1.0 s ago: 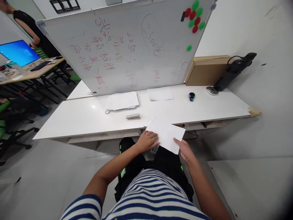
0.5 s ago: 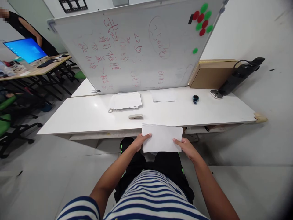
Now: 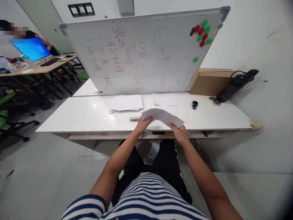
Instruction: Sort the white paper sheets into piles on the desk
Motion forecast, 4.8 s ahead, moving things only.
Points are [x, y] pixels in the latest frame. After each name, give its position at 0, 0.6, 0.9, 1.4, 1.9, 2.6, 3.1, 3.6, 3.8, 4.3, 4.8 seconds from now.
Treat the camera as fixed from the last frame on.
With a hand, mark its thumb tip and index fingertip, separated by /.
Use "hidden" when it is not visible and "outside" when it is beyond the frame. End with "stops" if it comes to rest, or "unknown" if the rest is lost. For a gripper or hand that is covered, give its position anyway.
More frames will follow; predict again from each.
thin stack of white paper sheets: [163, 116] [161, 120] [161, 127] [156, 130] [154, 130] [153, 129] [154, 130] [154, 130] [153, 129] [156, 131] [163, 134]
left hand: [153, 116]/[153, 114] [152, 120]/[152, 122] [150, 121]/[150, 119] [139, 121]/[139, 114] [141, 124]/[141, 117] [141, 123]/[142, 118] [141, 122]/[143, 118] [143, 123]/[145, 119] [143, 122]/[144, 120] [136, 122]/[134, 115] [135, 122]/[134, 117]
right hand: [170, 122]/[168, 120] [165, 124]/[165, 123] [169, 131]/[169, 132] [163, 134]/[164, 135] [162, 133]/[162, 134] [161, 133]/[162, 135] [161, 133]/[162, 134] [161, 134]/[162, 135] [162, 133]/[162, 134] [164, 134]/[165, 136] [171, 137]/[171, 139]

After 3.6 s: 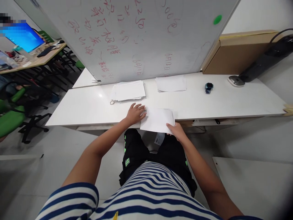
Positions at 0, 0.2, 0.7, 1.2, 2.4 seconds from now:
thin stack of white paper sheets: [158, 120] [157, 120] [160, 122] [168, 125] [175, 95]
left hand: [145, 113]/[147, 110] [145, 113]/[147, 110] [138, 113]/[136, 105] [136, 113]/[136, 108] [137, 111]/[136, 108]
right hand: [166, 124]/[167, 125] [166, 124]/[167, 125] [169, 125]/[170, 126] [177, 129]/[177, 130] [182, 100]/[184, 98]

